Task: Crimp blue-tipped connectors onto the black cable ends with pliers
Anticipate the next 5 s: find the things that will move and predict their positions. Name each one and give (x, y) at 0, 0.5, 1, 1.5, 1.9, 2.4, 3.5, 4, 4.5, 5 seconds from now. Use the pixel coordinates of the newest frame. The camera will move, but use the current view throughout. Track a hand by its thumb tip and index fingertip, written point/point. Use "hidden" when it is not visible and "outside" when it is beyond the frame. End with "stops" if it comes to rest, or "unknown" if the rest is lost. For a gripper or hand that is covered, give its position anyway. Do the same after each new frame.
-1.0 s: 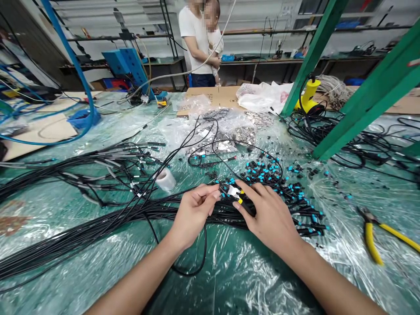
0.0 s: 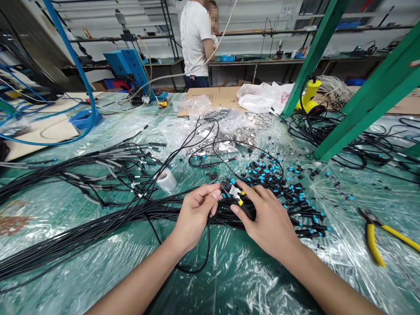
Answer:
black-handled pliers with yellow collars: (241, 199) (241, 202) (242, 199) (242, 199) (239, 202) (236, 208) (243, 194) (238, 195) (238, 196) (238, 200)
black cable: (208, 247) (208, 248) (201, 249) (204, 245) (201, 233) (201, 232) (200, 233) (201, 239) (200, 240) (198, 240)
left hand: (221, 192)/(224, 185) (220, 191)/(224, 184) (219, 192)/(224, 190) (217, 186)/(219, 201) (217, 188)/(217, 198) (214, 186)/(221, 191) (207, 181)/(212, 180) (212, 186)/(218, 187) (213, 190)/(217, 193) (216, 189)/(222, 190)
right hand: (236, 206)/(237, 182) (237, 208)/(233, 191) (238, 205)/(238, 181) (245, 204)/(237, 186) (247, 205)/(234, 188) (227, 221)/(221, 209) (238, 205)/(232, 188) (242, 202)/(237, 181) (240, 203)/(237, 179) (237, 207)/(234, 187)

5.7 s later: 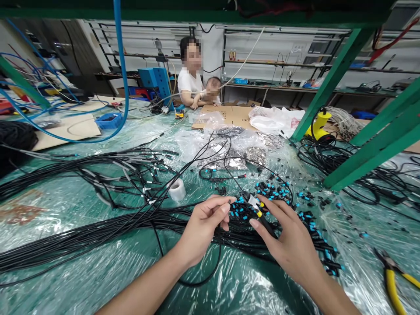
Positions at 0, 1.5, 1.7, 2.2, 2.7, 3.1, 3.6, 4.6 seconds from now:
black-handled pliers with yellow collars: (260, 210) (275, 205) (270, 212) (312, 192) (305, 193) (350, 186) (388, 191) (252, 216)
black cable: (219, 258) (220, 264) (219, 265) (228, 172) (177, 146) hidden hidden hidden
black cable: hidden hidden hidden hidden hidden hidden (299, 219) (222, 194)
left hand: (231, 205)/(237, 199) (245, 217)/(242, 232) (239, 211)/(241, 219) (230, 126)/(227, 122) (173, 92)/(168, 92) (243, 165)/(245, 156) (303, 221)/(305, 224) (223, 190)/(220, 199)
right hand: (256, 220)/(258, 197) (264, 212)/(260, 203) (260, 217)/(257, 206) (298, 194)/(297, 184) (294, 195)/(294, 185) (334, 185)/(331, 177) (370, 185)/(367, 180) (255, 231)/(246, 216)

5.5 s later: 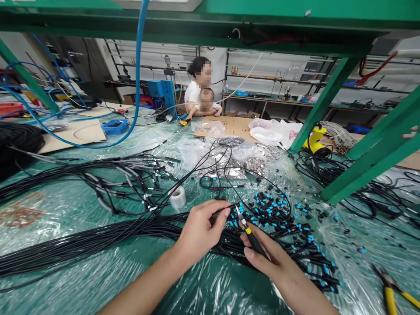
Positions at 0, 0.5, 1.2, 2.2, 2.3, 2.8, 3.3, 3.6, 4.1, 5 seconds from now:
black-handled pliers with yellow collars: (248, 231) (249, 232) (263, 263) (263, 259) (263, 259) (262, 257) (261, 255) (261, 254) (262, 259) (246, 226)
black cable: (222, 210) (223, 212) (235, 234) (235, 234) (235, 234) (234, 232) (233, 231) (234, 230) (230, 210) (226, 207)
left hand: (229, 211)/(234, 208) (229, 213)/(235, 209) (240, 235)/(249, 241) (242, 235)/(248, 240) (242, 234)/(247, 239) (240, 232)/(246, 235) (241, 230)/(246, 233) (241, 230)/(245, 232) (235, 210)/(237, 211) (229, 210)/(231, 206)
right hand: (247, 244)/(241, 224) (247, 246)/(242, 223) (257, 277)/(256, 281) (259, 273)/(270, 295) (259, 271)/(271, 295) (257, 267)/(273, 293) (259, 265)/(271, 289) (260, 265)/(269, 290) (256, 266)/(267, 286) (241, 231)/(244, 211)

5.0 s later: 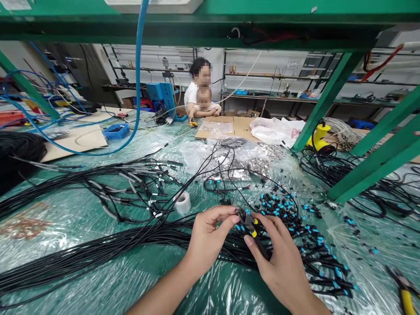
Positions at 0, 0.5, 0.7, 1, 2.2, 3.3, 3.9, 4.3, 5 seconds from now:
left hand: (238, 216)/(239, 212) (237, 217)/(241, 212) (238, 216)/(242, 210) (238, 217)/(243, 210) (236, 210)/(237, 204) (232, 210)/(236, 213) (233, 209)/(239, 217) (232, 208)/(238, 217) (231, 209)/(238, 227)
right hand: (250, 236)/(252, 216) (252, 235)/(252, 217) (253, 235)/(253, 214) (253, 235)/(255, 212) (253, 232)/(253, 214) (249, 241)/(246, 223) (247, 246)/(238, 245) (246, 244)/(239, 240) (253, 239)/(254, 216)

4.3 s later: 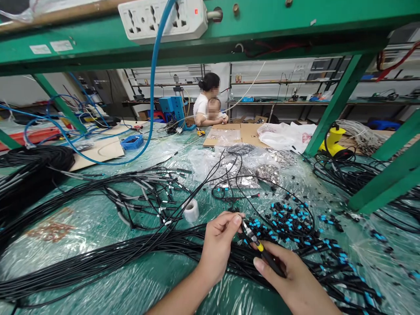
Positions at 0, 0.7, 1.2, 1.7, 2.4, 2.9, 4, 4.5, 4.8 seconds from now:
left hand: (240, 217)/(247, 227) (240, 218)/(247, 237) (239, 219)/(247, 228) (241, 222)/(248, 234) (243, 217)/(250, 226) (240, 218)/(246, 221) (239, 215)/(246, 218) (241, 220)/(249, 232) (244, 219)/(250, 222)
right hand: (256, 257)/(249, 251) (263, 251)/(264, 226) (258, 258)/(252, 239) (262, 252)/(259, 231) (257, 260)/(252, 264) (261, 253)/(262, 228) (260, 258)/(256, 241) (262, 254)/(259, 230) (259, 261)/(252, 249)

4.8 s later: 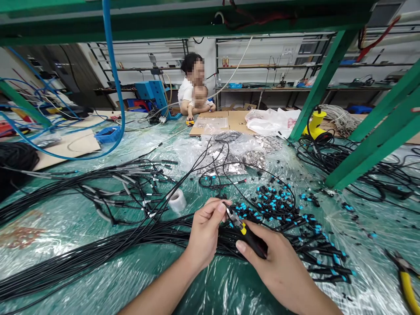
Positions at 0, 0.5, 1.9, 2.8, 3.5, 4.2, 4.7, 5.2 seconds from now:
black-handled pliers with yellow collars: (244, 230) (246, 230) (245, 231) (249, 220) (254, 227) (250, 220) (252, 219) (253, 229)
black cable: (224, 204) (224, 203) (232, 226) (227, 236) (227, 235) (225, 238) stops
left hand: (226, 204)/(233, 206) (225, 204)/(232, 212) (234, 210)/(231, 204) (232, 207)/(235, 218) (231, 209)/(234, 218) (231, 208)/(236, 216) (231, 208)/(236, 216) (226, 208)/(234, 214)
right hand: (241, 242)/(236, 232) (243, 240)/(239, 231) (240, 242)/(238, 245) (247, 229)/(251, 201) (254, 239)/(243, 234) (249, 229)/(255, 200) (254, 228)/(252, 204) (253, 241)/(240, 238)

